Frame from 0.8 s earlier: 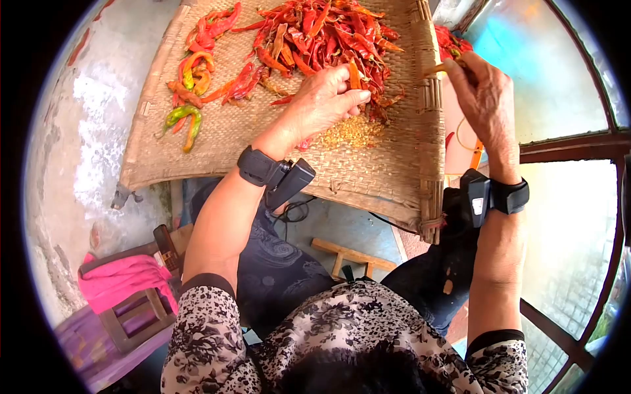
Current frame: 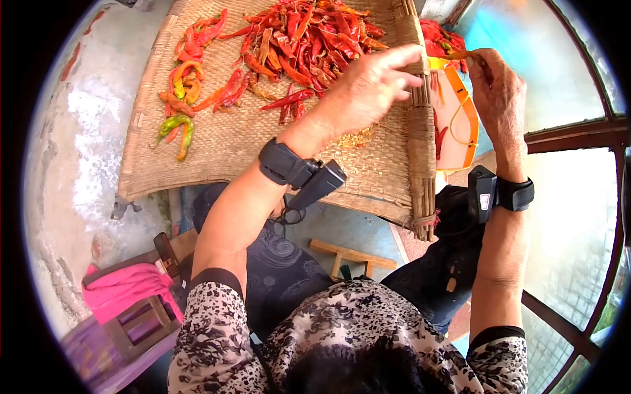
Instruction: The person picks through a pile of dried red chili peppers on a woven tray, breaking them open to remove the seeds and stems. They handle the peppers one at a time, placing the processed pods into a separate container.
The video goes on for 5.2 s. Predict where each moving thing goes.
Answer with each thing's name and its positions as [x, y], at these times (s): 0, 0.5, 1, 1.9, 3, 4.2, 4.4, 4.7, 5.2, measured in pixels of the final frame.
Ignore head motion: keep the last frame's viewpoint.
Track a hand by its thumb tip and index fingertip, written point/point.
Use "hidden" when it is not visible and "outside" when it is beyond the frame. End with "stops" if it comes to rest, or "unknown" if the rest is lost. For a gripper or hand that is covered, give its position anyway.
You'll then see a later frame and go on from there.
orange-red dried chili: hidden [343, 77] [329, 64] [330, 65] hidden hidden hidden hidden hidden
long red dried chili: [299, 110] [299, 110] [299, 110] [299, 110] [318, 108] [394, 76] [398, 65] [464, 74] hidden
wide wrinkled red chili: [232, 90] [232, 90] [232, 90] [232, 90] [232, 90] [232, 90] [232, 90] [242, 82] [303, 88]
left hand: [409, 77]/[418, 45] [331, 93]/[342, 84] [338, 72]/[343, 66] [326, 70]/[328, 62] [324, 94]/[321, 84] [382, 98]/[385, 94] [363, 83]/[361, 83] [228, 93]/[236, 63] [284, 90]/[292, 83]
right hand: [467, 54]/[472, 52] [443, 66]/[441, 54] [345, 85]/[347, 81] [361, 93]/[361, 69] [433, 71]/[437, 55] [389, 90]/[402, 85] [403, 65]/[414, 71] [470, 75]/[478, 72] [436, 75]/[436, 66]

